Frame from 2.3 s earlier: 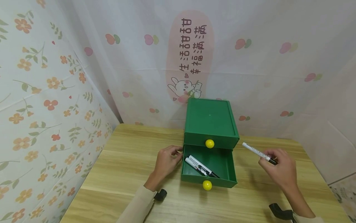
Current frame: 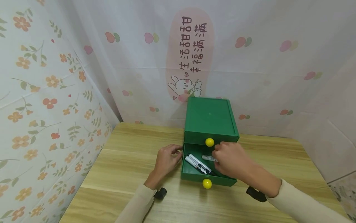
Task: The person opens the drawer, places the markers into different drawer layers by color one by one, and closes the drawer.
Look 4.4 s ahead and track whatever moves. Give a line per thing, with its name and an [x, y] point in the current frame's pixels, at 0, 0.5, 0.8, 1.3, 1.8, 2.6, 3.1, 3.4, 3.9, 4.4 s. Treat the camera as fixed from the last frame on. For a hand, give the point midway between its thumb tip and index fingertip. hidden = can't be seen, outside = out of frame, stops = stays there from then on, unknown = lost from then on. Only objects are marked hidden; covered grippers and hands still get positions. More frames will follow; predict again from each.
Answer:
white marker with black cap: [215, 160] [208, 161] [206, 161] [206, 162] [209, 161] stops
green drawer with yellow knob: [209, 169] [209, 169] [209, 169] [209, 169] [209, 169] [209, 169] [209, 169] [208, 166] [208, 158] hidden
right hand: [221, 161] [218, 163] [214, 164] [214, 164] [214, 163] [214, 188] [212, 188] [212, 184] [212, 172] unknown

